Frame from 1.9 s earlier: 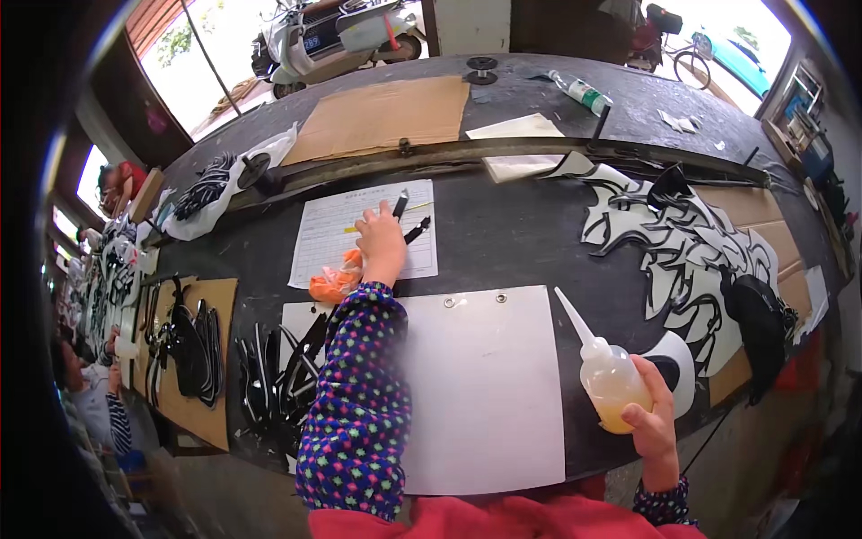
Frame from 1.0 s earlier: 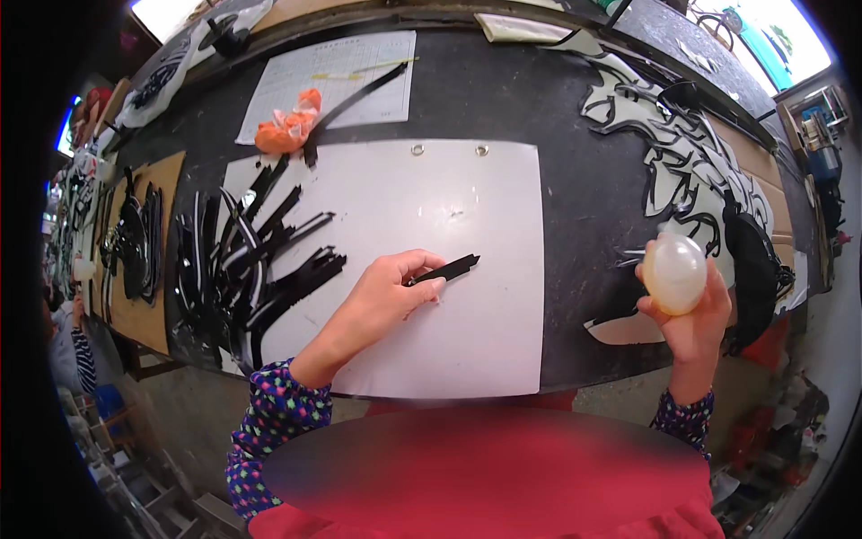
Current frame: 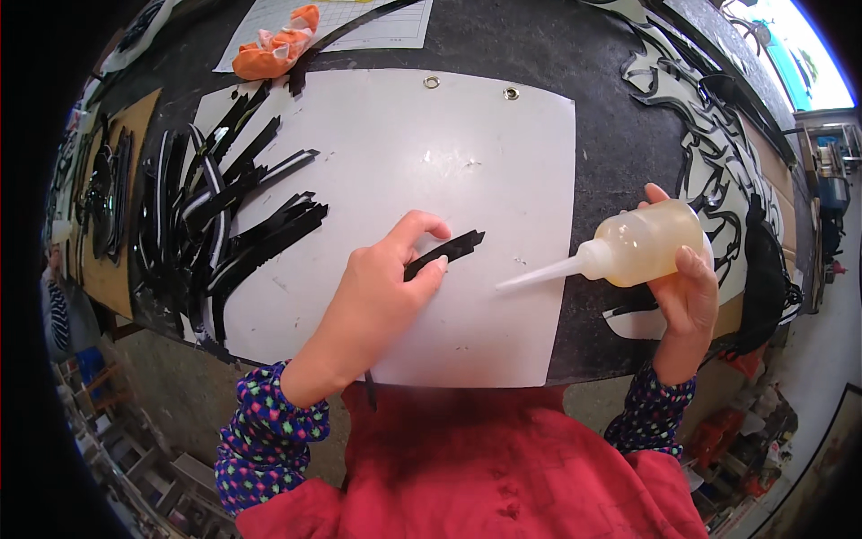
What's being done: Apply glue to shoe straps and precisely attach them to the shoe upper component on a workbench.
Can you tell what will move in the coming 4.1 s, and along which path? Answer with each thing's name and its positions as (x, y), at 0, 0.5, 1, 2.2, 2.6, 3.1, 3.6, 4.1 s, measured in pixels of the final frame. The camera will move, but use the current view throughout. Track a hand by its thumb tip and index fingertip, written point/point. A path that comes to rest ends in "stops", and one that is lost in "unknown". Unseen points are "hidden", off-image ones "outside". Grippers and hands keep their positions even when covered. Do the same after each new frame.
glue squeeze bottle: (641, 245) (652, 245) (654, 230) (665, 237) (662, 249) (654, 247) (648, 248) hidden
left hand: (438, 269)/(438, 244) (430, 270)/(446, 245) (433, 269)/(445, 247) (439, 266)/(450, 245) (436, 270)/(450, 247) (438, 269)/(455, 240) stops
right hand: (679, 243)/(653, 194) (729, 257)/(666, 193) (713, 258)/(680, 188) (682, 263)/(687, 215) (678, 284)/(687, 210) (664, 274)/(678, 210) (657, 277)/(673, 212) unknown

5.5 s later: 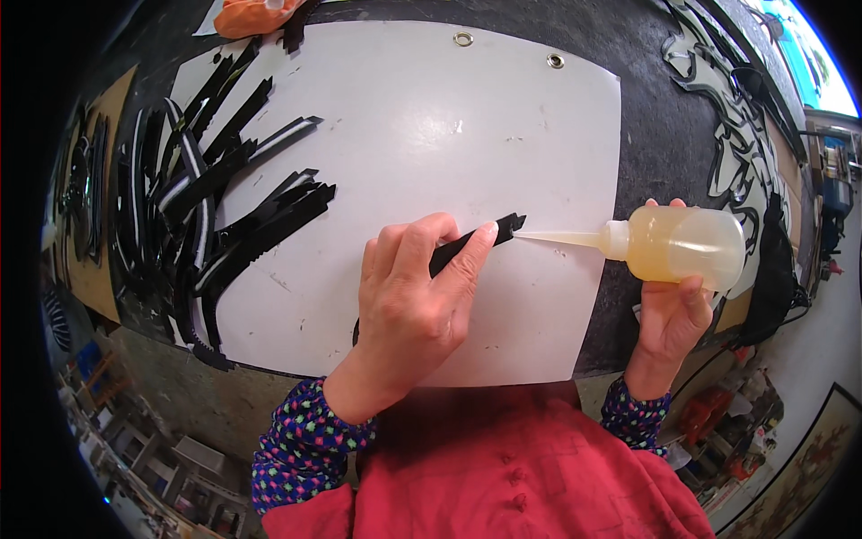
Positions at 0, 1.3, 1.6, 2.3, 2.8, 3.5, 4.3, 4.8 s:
glue squeeze bottle: hidden (669, 247) (682, 251) (715, 271) (710, 264) (719, 271) (714, 292) (704, 278)
curved black shoe strap: (446, 253) (439, 247) (429, 244) outside outside stops
curved black shoe strap: (300, 18) (300, 18) (300, 18) (300, 18) outside (520, 298) (478, 307) (482, 287)
left hand: (459, 257)/(487, 228) (467, 252)/(487, 225) (466, 252)/(485, 222) outside outside (561, 286)/(554, 251) (522, 312)/(517, 283) (515, 287)/(510, 256)

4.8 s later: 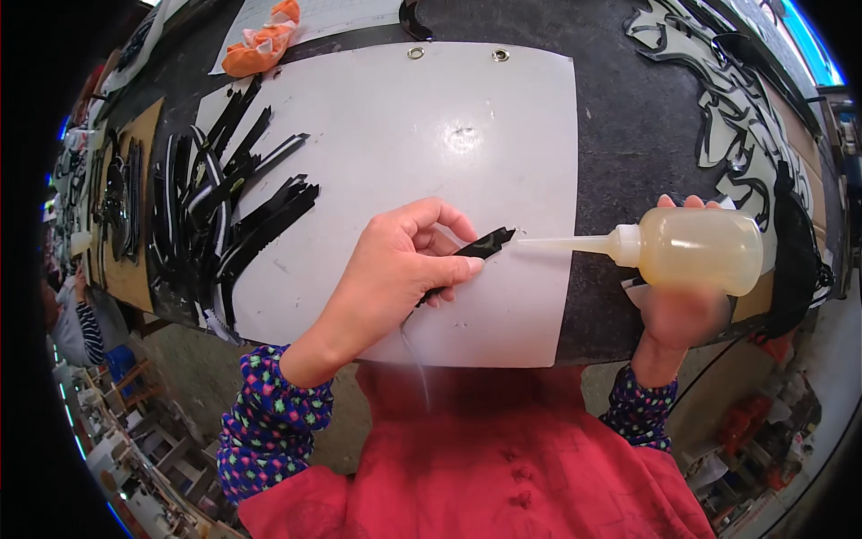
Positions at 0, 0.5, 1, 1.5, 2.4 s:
glue squeeze bottle: (692, 249) (676, 239) stops
right hand: (707, 292)/(714, 202) (688, 280)/(700, 193) (683, 277)/(693, 191) stops

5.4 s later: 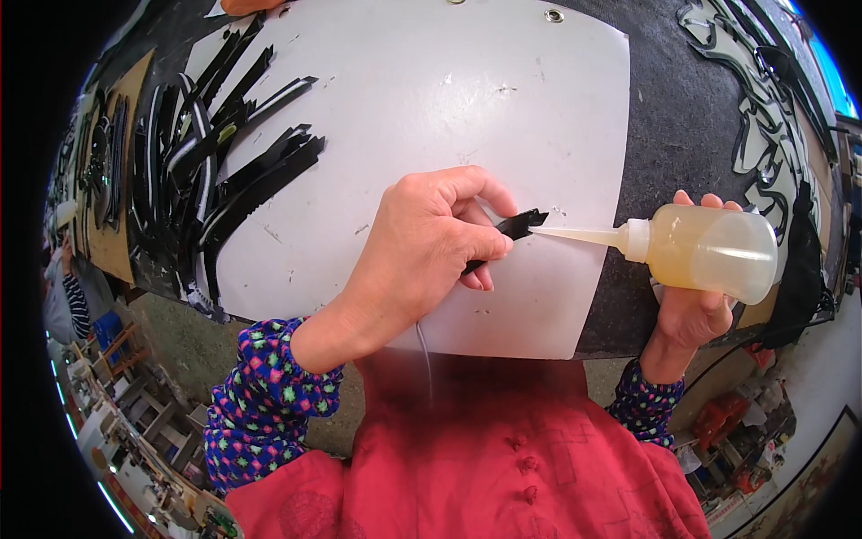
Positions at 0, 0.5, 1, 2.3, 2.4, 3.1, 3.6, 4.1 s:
glue squeeze bottle: (703, 249) (703, 251) (701, 252) (716, 276) (716, 279) (710, 318) (710, 310) (710, 303)
curved black shoe strap: hidden (491, 247) (492, 246) (441, 282) (441, 283) (444, 299) (450, 298) (452, 299)
right hand: (710, 294)/(727, 197) (710, 296)/(724, 197) (708, 297)/(721, 197) (721, 331)/(745, 222) (720, 336)/(747, 226) (701, 385)/(755, 250) unknown

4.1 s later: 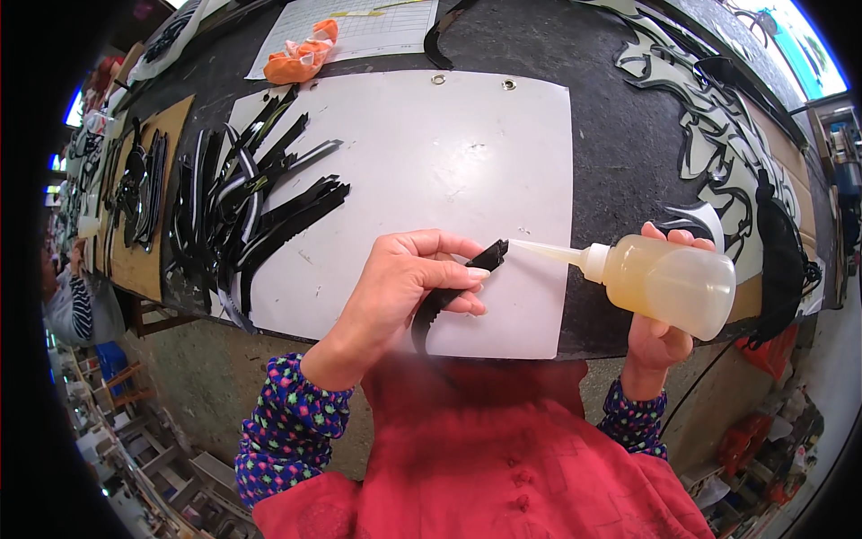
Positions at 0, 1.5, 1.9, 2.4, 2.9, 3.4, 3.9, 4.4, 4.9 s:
glue squeeze bottle: (663, 282) (660, 278) (680, 248) (682, 238) (669, 242) (666, 243) (655, 198) (603, 199) (581, 218)
curved black shoe strap: (442, 296) (446, 299) (411, 230) (464, 222) (364, 25) (416, 20) (424, 14) stops
crumpled orange cloth: (300, 57) (300, 57) (300, 57) (300, 57) (300, 57) (300, 57) (300, 57) (354, 59) (426, 197)
left hand: (473, 271)/(477, 253) (481, 275)/(485, 260) (433, 212)/(438, 194) (502, 198)/(504, 185) outside outside (425, 67)/(418, 52) (364, 90)/(375, 85) (419, 247)/(431, 267)
right hand: (665, 328)/(694, 229) (659, 321)/(694, 229) (704, 277)/(709, 211) (712, 259)/(712, 192) (712, 252)/(697, 197) (707, 250)/(691, 198) (709, 231)/(678, 174) (663, 228)/(623, 179) (643, 253)/(600, 199)

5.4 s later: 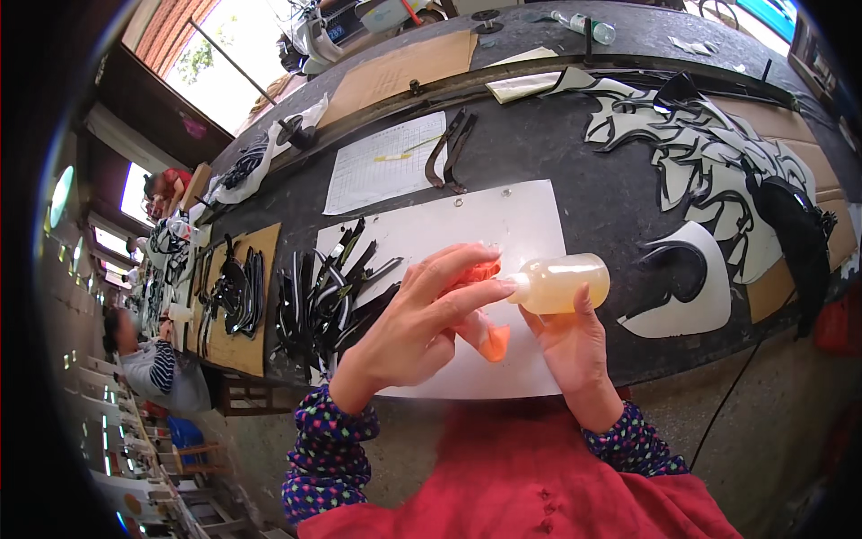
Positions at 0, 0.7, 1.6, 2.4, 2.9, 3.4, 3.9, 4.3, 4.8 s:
glue squeeze bottle: (558, 284) (315, 192) (306, 184) (306, 184) (306, 184) (306, 184) (306, 184) hidden hidden
crumpled orange cloth: (474, 294) (273, 169) hidden (278, 153) (278, 153) (278, 153) hidden hidden hidden
black and white shoe upper piece: (703, 286) (703, 286) (703, 286) (700, 272) (735, 192) (773, 192) (543, 250) (523, 260) (524, 256)
curved black shoe strap: hidden (366, 320) (366, 320) (366, 320) (366, 320) (366, 320) (357, 329) (400, 339) (406, 338)
left hand: (442, 341)/(507, 294) (272, 153)/(269, 152) (292, 138)/(281, 127) (578, 349)/(581, 331) (705, 301)/(702, 239) (640, 217)/(681, 171) (400, 316)/(400, 296) (456, 346)/(461, 329) (454, 354)/(461, 336)
right hand: (587, 286)/(554, 265) (499, 335)/(483, 323) (532, 343)/(515, 321) (693, 238)/(707, 198) (733, 205)/(753, 211) (849, 250)/(763, 142) (530, 307)/(517, 284) (508, 330)/(505, 320) (501, 326)/(507, 322)

